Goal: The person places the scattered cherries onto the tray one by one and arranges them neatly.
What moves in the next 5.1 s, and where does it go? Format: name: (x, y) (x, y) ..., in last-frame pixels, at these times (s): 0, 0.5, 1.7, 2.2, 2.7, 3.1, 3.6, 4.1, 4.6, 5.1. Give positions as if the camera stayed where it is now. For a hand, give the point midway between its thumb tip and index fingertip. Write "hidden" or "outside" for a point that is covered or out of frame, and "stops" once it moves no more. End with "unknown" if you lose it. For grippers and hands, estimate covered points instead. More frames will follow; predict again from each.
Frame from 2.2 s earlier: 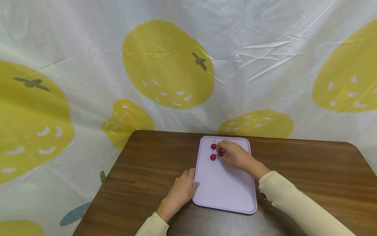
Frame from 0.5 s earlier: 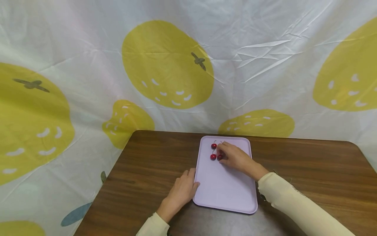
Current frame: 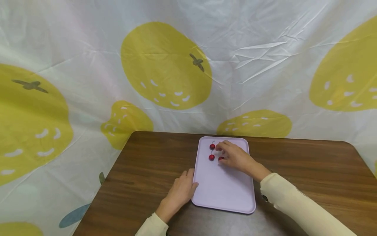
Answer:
red cherry with stem: hidden hidden hidden (274, 178) (274, 178) (274, 178) (273, 171) (252, 163) (233, 160) (230, 158)
right hand: (219, 154) (219, 157) (248, 148) (266, 161) (270, 173) (271, 176) (269, 169) (250, 161) (233, 158) (230, 155)

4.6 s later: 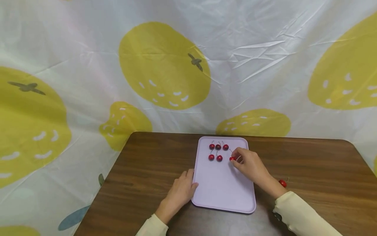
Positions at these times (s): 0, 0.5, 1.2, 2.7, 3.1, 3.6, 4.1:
right hand: (233, 157) (229, 155) (226, 155) (256, 153) (270, 159) (278, 172) (276, 178)

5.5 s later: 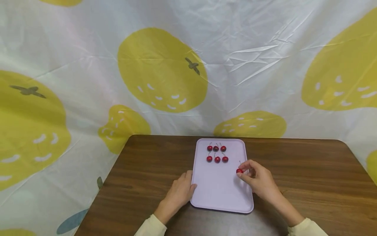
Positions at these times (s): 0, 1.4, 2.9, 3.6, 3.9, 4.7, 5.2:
red cherry with stem: (240, 171) (210, 170) stops
red cherry with stem: (276, 191) (276, 191) (276, 191) (277, 192) (277, 192) (275, 190) (260, 177)
right hand: (238, 168) (210, 167) (267, 161) (271, 188) (271, 188) (270, 186) (255, 174)

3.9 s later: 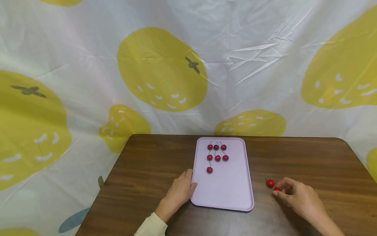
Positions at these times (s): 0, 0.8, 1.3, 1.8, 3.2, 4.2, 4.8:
red cherry with stem: (277, 190) (276, 189) (260, 176) (241, 167) (217, 169) stops
right hand: (271, 186) (271, 185) (256, 172) (238, 164) (216, 167) stops

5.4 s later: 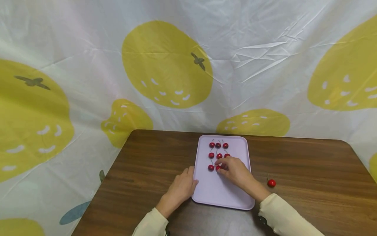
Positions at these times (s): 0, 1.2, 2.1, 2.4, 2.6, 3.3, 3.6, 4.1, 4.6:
red cherry with stem: (272, 183) hidden (271, 183) (271, 182) (271, 182) (260, 174) (250, 170) (233, 167) (227, 169)
right hand: (217, 165) (264, 171) (266, 180) (266, 181) (265, 181) (256, 172) (247, 168) (232, 165) (226, 166)

